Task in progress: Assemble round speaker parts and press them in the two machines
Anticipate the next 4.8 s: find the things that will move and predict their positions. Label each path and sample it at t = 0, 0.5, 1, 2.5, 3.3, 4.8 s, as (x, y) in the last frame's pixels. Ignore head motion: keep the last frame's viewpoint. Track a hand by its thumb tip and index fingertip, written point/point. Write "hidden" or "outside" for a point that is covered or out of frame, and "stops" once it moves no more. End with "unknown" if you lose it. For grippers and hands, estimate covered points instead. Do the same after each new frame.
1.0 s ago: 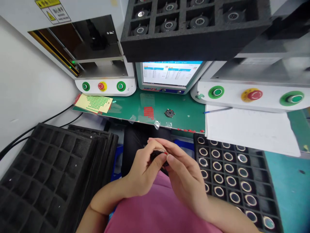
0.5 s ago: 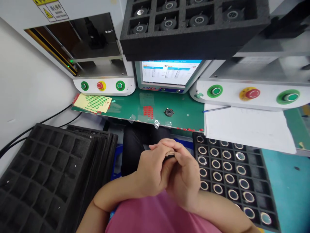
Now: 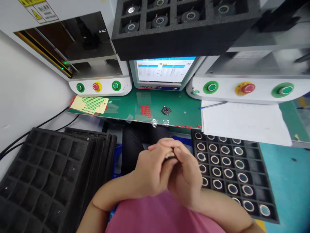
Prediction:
round black speaker part with copper rim: (170, 159) (165, 165) (162, 161) (175, 140) (197, 124) (166, 106)
round black speaker part: (166, 111) (166, 111) (166, 111) (166, 111) (166, 107) (145, 105)
left hand: (174, 157)/(176, 160) (161, 146)/(169, 172) (162, 140)/(163, 166) (177, 129)/(175, 146) (167, 111)/(166, 107) (145, 100)/(142, 99)
right hand: (176, 144)/(163, 146) (162, 178)/(193, 157) (162, 173)/(185, 168) (167, 150)/(187, 136) (193, 128)/(208, 125) (162, 107)/(164, 102)

